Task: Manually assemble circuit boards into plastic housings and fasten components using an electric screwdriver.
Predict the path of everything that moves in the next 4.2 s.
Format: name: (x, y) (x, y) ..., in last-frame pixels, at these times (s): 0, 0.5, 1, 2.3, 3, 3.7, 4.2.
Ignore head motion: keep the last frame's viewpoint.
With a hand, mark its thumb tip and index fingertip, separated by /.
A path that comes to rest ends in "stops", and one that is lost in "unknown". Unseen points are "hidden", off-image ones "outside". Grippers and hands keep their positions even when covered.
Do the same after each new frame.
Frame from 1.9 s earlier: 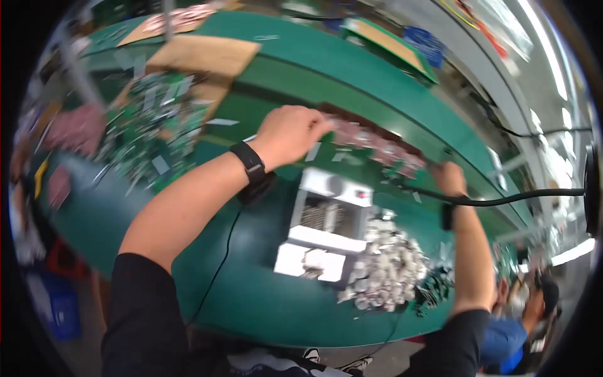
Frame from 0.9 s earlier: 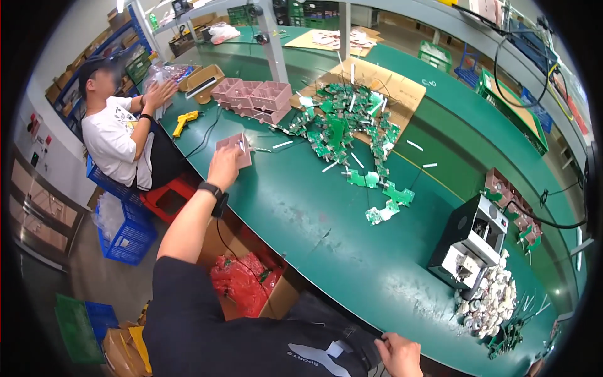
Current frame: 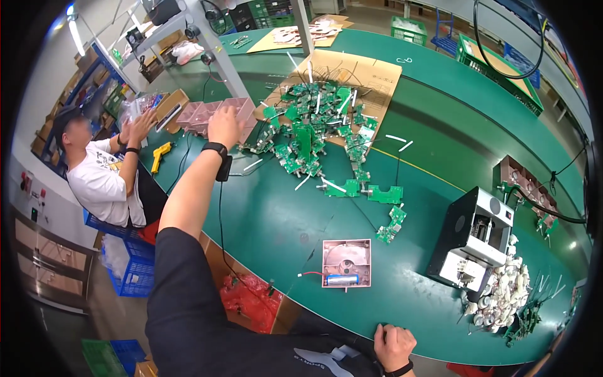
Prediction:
pink plastic housing with battery: (347, 263) (347, 263) (368, 277) (422, 308) (422, 308) (421, 304) (427, 308)
pink plastic housing with battery: (237, 118) (259, 136) (318, 253) (382, 291) stops
green circuit board with antenna wire: (391, 224) (391, 224) (391, 224) (393, 214) (439, 354) outside outside
left hand: (241, 119)/(236, 112) (261, 159)/(256, 156) (324, 279)/(320, 274) (386, 225)/(381, 208) (406, 340)/(427, 314) (399, 317)/(440, 288) (401, 319)/(445, 294)
right hand: (381, 326)/(385, 330) (368, 308)/(379, 290) (371, 310)/(375, 298) (414, 330)/(422, 321) (434, 351)/(431, 335) outside outside

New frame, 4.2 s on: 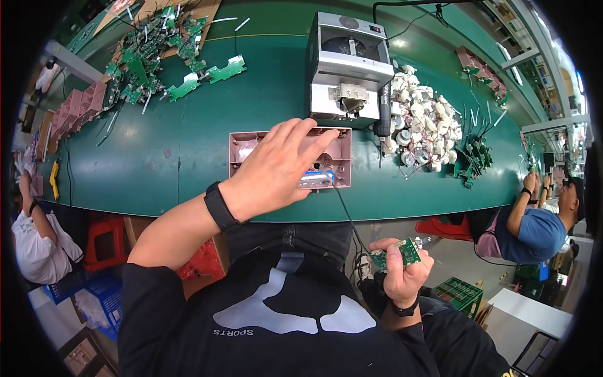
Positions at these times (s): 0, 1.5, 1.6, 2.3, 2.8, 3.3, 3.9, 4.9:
pink plastic housing with battery: (323, 158) (340, 190) (339, 188) (324, 156) stops
green circuit board with antenna wire: (397, 255) (324, 249) (324, 248) (324, 208) stops
green circuit board with antenna wire: (226, 69) (226, 69) (226, 69) (226, 69) (226, 69) (265, 123) (388, 137) (386, 181)
left hand: (305, 186)/(333, 131) (307, 223)/(334, 203) (308, 222)/(334, 203) (307, 181)/(315, 152) (226, 72)/(227, 43) (243, 146)/(219, 78) (102, 136)/(113, 125) (72, 177)/(100, 128)
right hand: (393, 245)/(377, 252) (337, 203)/(339, 184) (335, 205)/(336, 187) (355, 213)/(357, 204) (337, 219)/(338, 213) (291, 130)/(289, 115) (431, 130)/(423, 119) (411, 176)/(403, 169)

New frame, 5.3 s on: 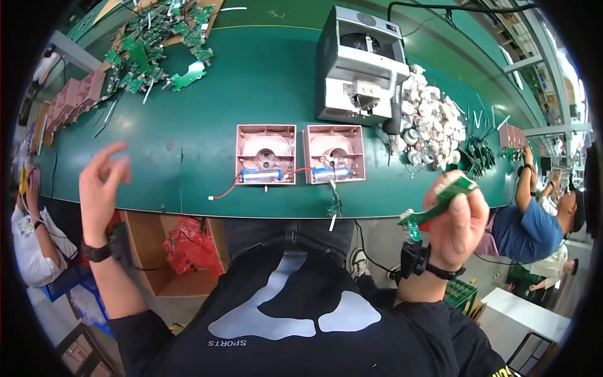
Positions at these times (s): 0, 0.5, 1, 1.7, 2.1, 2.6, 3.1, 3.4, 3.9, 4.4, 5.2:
pink plastic housing with battery: (266, 155) (266, 155) (266, 155) (277, 156) (257, 155) (280, 140) (279, 129) (300, 122) (279, 137) (289, 131) (277, 164)
green circuit board with antenna wire: (440, 204) (429, 226) (410, 216) (407, 230) (402, 251) (388, 291) (353, 275) (355, 260) (321, 204) (297, 209) (280, 255)
right hand: (455, 196)/(441, 175) (410, 209)/(407, 204) (393, 198)/(389, 196) (391, 222)/(385, 211) (386, 247)/(380, 221) (384, 294)/(379, 283) (352, 273)/(348, 256) (350, 257)/(348, 238) (289, 216)/(302, 190) (283, 220)/(301, 204) (343, 199)/(347, 178)

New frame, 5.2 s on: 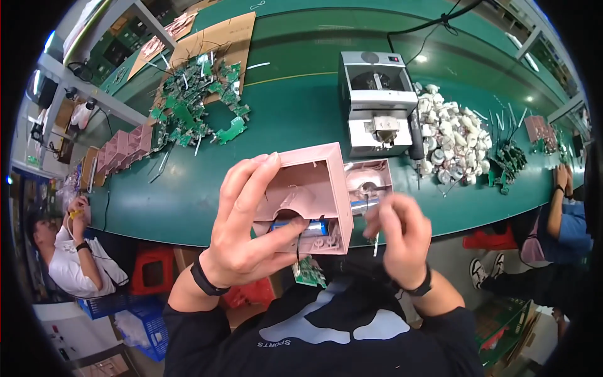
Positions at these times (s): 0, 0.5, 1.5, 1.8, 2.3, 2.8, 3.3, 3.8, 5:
pink plastic housing with battery: (303, 200) (293, 201) (314, 189) stops
green circuit board with antenna wire: (309, 271) (293, 245) (310, 229) stops
small white motor with wires: hidden hidden hidden hidden (482, 103) (473, 117) (503, 151) (413, 246) (380, 195)
small white motor with wires: hidden hidden hidden hidden hidden hidden (487, 159) (387, 255) (338, 255)
left hand: (298, 242)/(295, 217) (288, 235)/(287, 214) (308, 218)/(314, 199) (300, 222)/(313, 194) (321, 269)/(329, 234) (380, 289)/(392, 262) (431, 171)/(445, 178) (397, 227)/(408, 234) (357, 253)/(357, 230)
right hand: (367, 223)/(369, 204) (321, 258)/(314, 241) (381, 233)/(381, 222) (481, 158)/(484, 152) (480, 117)/(481, 102) (469, 126)/(472, 109) (493, 163)/(489, 133) (401, 253)/(404, 231) (386, 203)/(385, 187)

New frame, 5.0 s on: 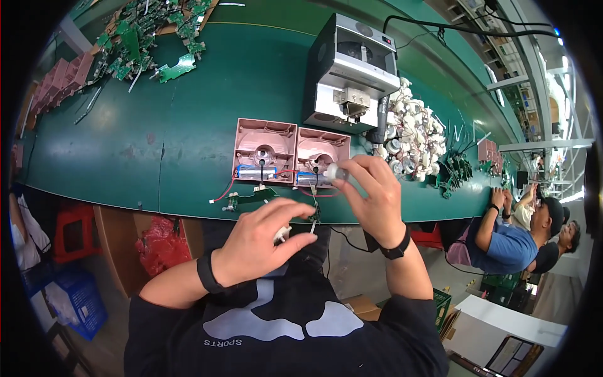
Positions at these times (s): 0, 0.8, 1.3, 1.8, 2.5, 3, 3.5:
small white motor with wires: (335, 172) (320, 165) (319, 164) (319, 164) hidden hidden hidden
small white motor with wires: (282, 233) (249, 219) (271, 209) (271, 243) (274, 161) (265, 157) (263, 159)
left hand: (304, 233)/(307, 206) (238, 221)/(263, 210) (252, 206)/(268, 200) (257, 216)/(262, 232) (209, 146)/(216, 161) (248, 138)/(255, 112) (247, 140)/(254, 115)
right hand: (340, 182)/(344, 165) (337, 184)/(327, 171) (285, 222)/(272, 207) (270, 255)/(265, 238) (287, 177)/(278, 158) (276, 168)/(269, 153) (294, 154)/(281, 144)

